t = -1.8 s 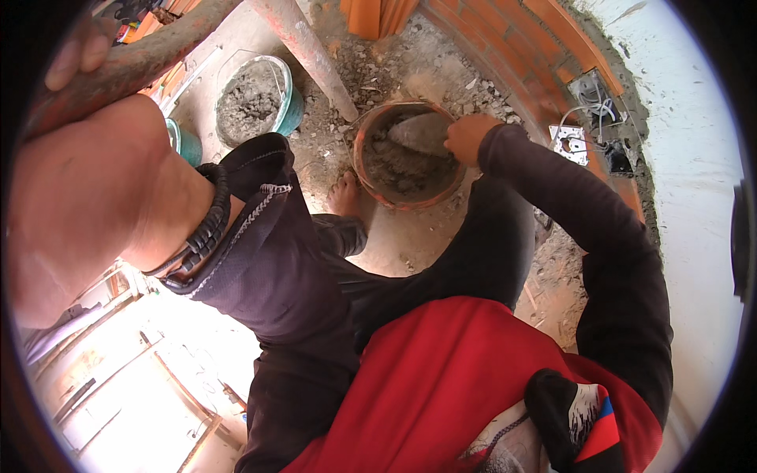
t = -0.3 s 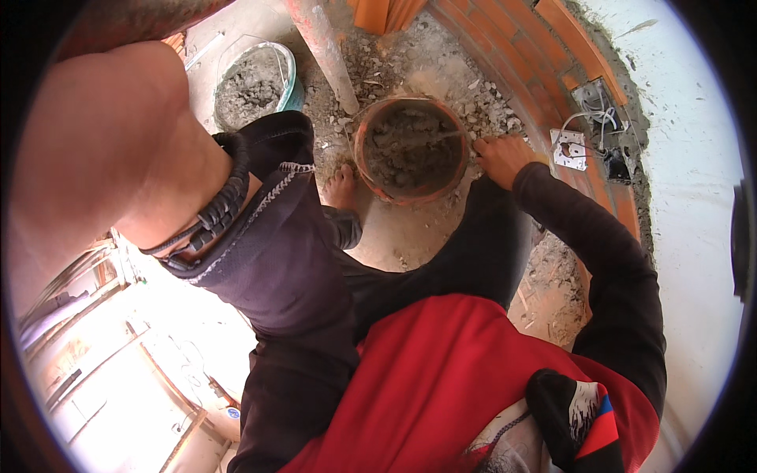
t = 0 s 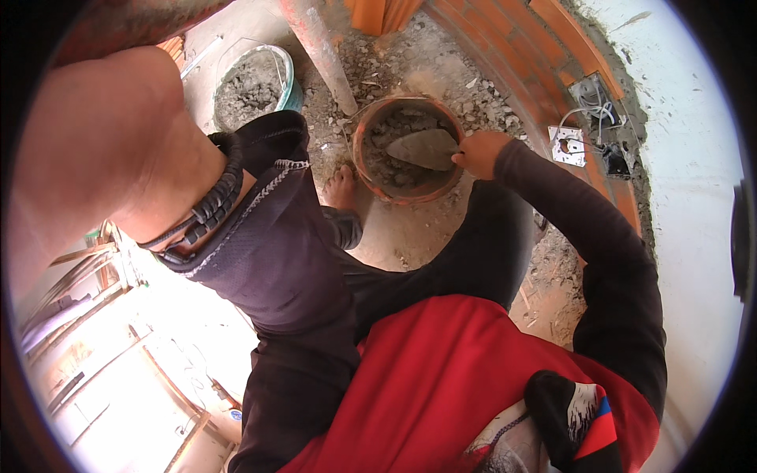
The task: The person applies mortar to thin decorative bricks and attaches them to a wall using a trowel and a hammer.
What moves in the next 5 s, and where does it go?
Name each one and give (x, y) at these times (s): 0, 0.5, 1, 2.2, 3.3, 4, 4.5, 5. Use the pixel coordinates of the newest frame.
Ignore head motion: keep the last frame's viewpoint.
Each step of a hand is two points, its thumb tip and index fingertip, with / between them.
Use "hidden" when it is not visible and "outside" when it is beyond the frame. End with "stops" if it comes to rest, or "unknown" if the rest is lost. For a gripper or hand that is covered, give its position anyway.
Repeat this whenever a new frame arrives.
pointed steel trowel with wooden handle: (433, 150) (443, 139) (424, 138) (429, 140) (425, 167) (442, 159) (434, 171) (516, 108)
right hand: (460, 156)/(473, 155) (465, 151)/(476, 145) (453, 168)/(458, 167) (459, 158)/(460, 157) (462, 162)/(473, 184) (473, 167)/(477, 161) (456, 181)/(458, 174) (552, 150)/(543, 156)

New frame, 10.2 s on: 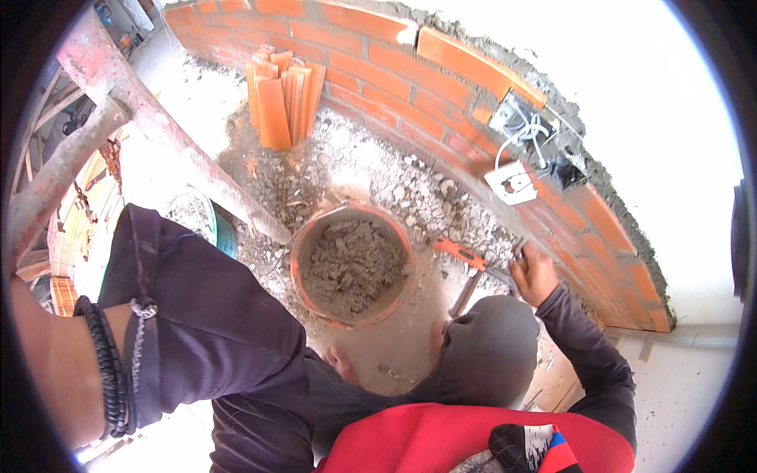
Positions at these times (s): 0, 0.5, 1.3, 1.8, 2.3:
pointed steel trowel with wooden handle: (511, 242) (506, 32) (496, 10) (355, 126) (345, 118)
right hand: (515, 261)/(521, 250) (547, 53)/(556, 53) (527, 41)/(536, 37) (413, 114)/(399, 103) (395, 98)/(375, 92)

